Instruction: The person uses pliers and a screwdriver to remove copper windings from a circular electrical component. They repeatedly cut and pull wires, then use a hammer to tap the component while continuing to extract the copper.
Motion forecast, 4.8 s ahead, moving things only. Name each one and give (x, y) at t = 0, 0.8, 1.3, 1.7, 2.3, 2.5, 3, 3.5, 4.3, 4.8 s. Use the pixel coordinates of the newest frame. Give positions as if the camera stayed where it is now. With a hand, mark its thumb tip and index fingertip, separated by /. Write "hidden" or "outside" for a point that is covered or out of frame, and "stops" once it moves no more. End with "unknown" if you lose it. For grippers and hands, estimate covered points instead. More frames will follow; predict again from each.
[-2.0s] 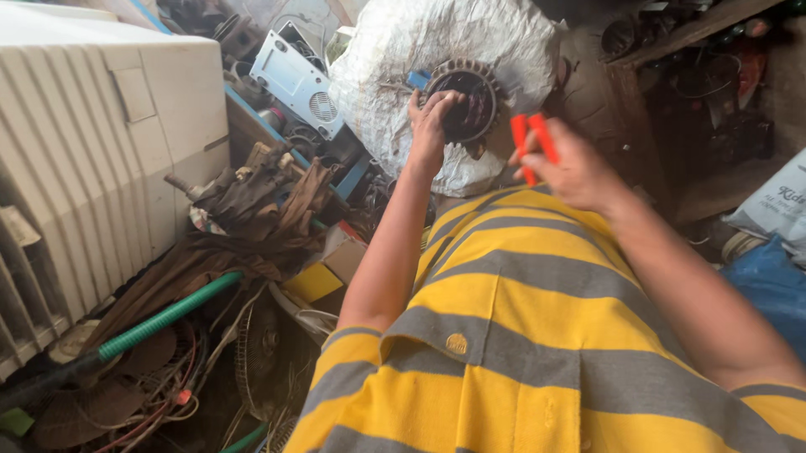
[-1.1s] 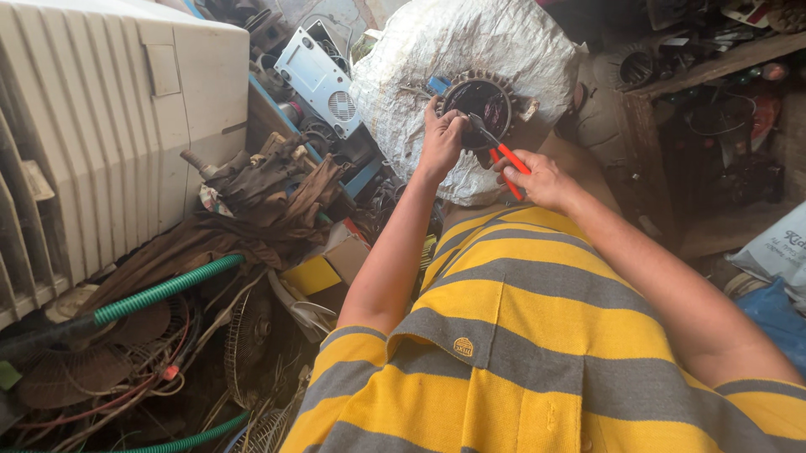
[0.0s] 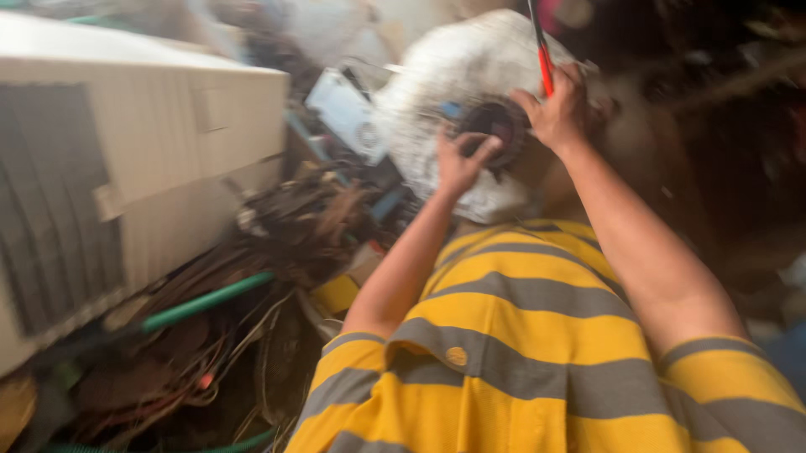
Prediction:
red-handled cutting pliers: (543, 57) (553, 148) (546, 192) (540, 187) (546, 174) (547, 170) (545, 170) (540, 176) (522, 130) (538, 121)
left hand: (500, 138)/(485, 130) (483, 134)/(477, 141) (499, 158)/(485, 150) (504, 158)/(490, 151) (510, 156)/(496, 150) (509, 156)/(496, 147) (506, 160)/(495, 150) (497, 157)/(491, 151) (500, 164)/(493, 140) (495, 149)/(492, 145)
right hand: (512, 97)/(539, 89) (553, 181)/(559, 178) (553, 211)/(541, 204) (547, 206)/(539, 198) (551, 189)/(555, 196) (552, 183)/(563, 197) (552, 182)/(563, 195) (546, 189)/(546, 193) (508, 156)/(516, 138) (531, 134)/(537, 137)

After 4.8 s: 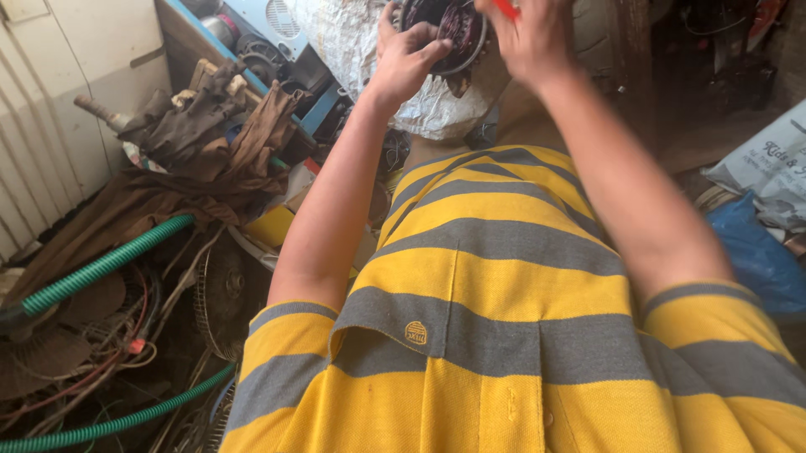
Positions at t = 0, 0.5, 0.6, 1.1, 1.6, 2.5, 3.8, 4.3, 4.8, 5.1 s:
red-handled cutting pliers: (504, 8) (489, 90) (491, 90) (489, 91) (500, 80) (511, 65) (498, 76) (513, 65) (467, 7) (438, 18)
round finned motor stator with copper windings: (443, 28) (443, 21) (442, 21) (444, 23) (449, 29) (457, 41) (446, 34) (436, 22) stops
left hand: (448, 45)/(444, 38) (449, 42)/(442, 45) (454, 46)/(443, 46) (444, 41)/(443, 42) (448, 44)/(448, 40) (454, 48)/(444, 62) (451, 58)/(439, 52) (447, 44)/(436, 45) (443, 33)/(434, 7) (442, 40)/(442, 22)
right hand: (495, 28)/(501, 30) (492, 115)/(492, 122) (494, 115)/(492, 119) (493, 113)/(488, 117) (502, 103)/(502, 103) (519, 80)/(526, 99) (503, 94)/(518, 99) (516, 85)/(520, 99) (449, 46)/(466, 31) (444, 42)/(454, 27)

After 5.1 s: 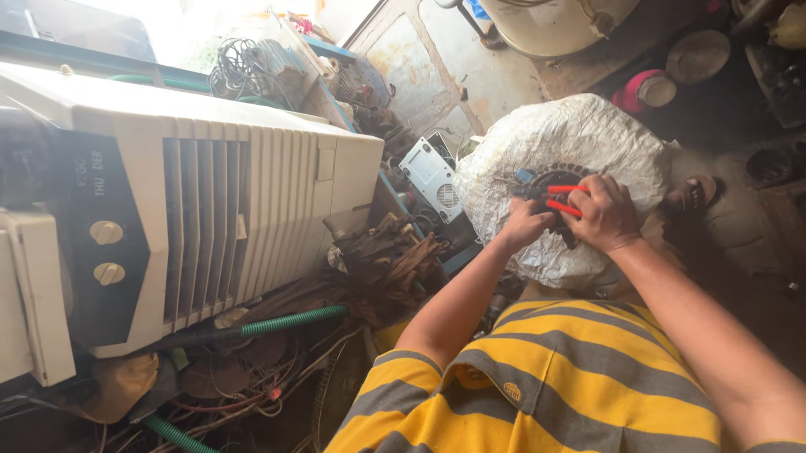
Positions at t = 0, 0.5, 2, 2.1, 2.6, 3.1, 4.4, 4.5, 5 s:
red-handled cutting pliers: (562, 198) (574, 171) (640, 250) (637, 256) (625, 255) (645, 239) (622, 245) (618, 237) (633, 224)
round finned motor stator with copper windings: (560, 199) (561, 197) (564, 202) (563, 201) (565, 204) (569, 202) (575, 197) (575, 197) (581, 195)
left hand: (564, 211)/(566, 201) (566, 202)/(556, 199) (561, 202)/(555, 208) (556, 199)/(550, 204) (563, 220)/(558, 216) (581, 211)/(571, 217) (584, 212)/(572, 212) (586, 212)/(574, 208) (595, 213)/(579, 208)
right hand: (566, 214)/(574, 204) (581, 186)/(582, 176) (637, 266)/(635, 273) (636, 271)/(634, 275) (634, 275)/(634, 272) (648, 266)/(652, 270) (649, 285)/(614, 257) (652, 274)/(617, 249) (664, 254)/(634, 237)

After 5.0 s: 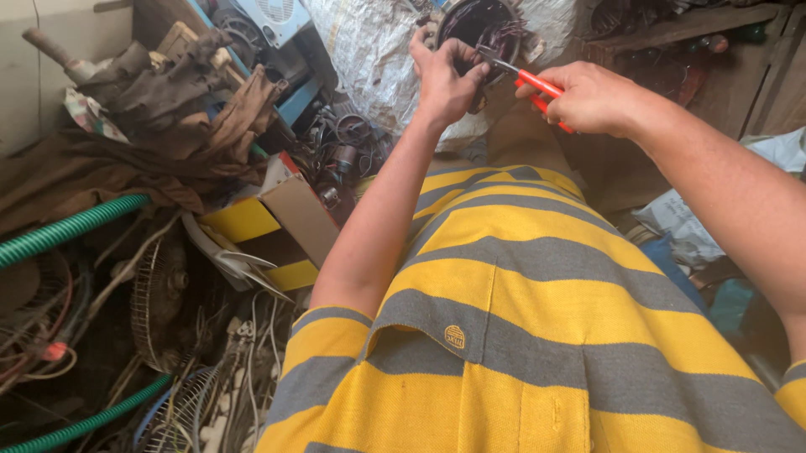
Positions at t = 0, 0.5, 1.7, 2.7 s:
round finned motor stator with copper windings: (480, 34) (480, 46) stops
left hand: (491, 62)/(474, 52) (487, 66)/(467, 59) (482, 82)/(463, 77) (482, 84)/(465, 78)
right hand: (550, 119)/(522, 96) (557, 103)/(549, 108) (557, 95)/(557, 96) (564, 100)/(553, 104)

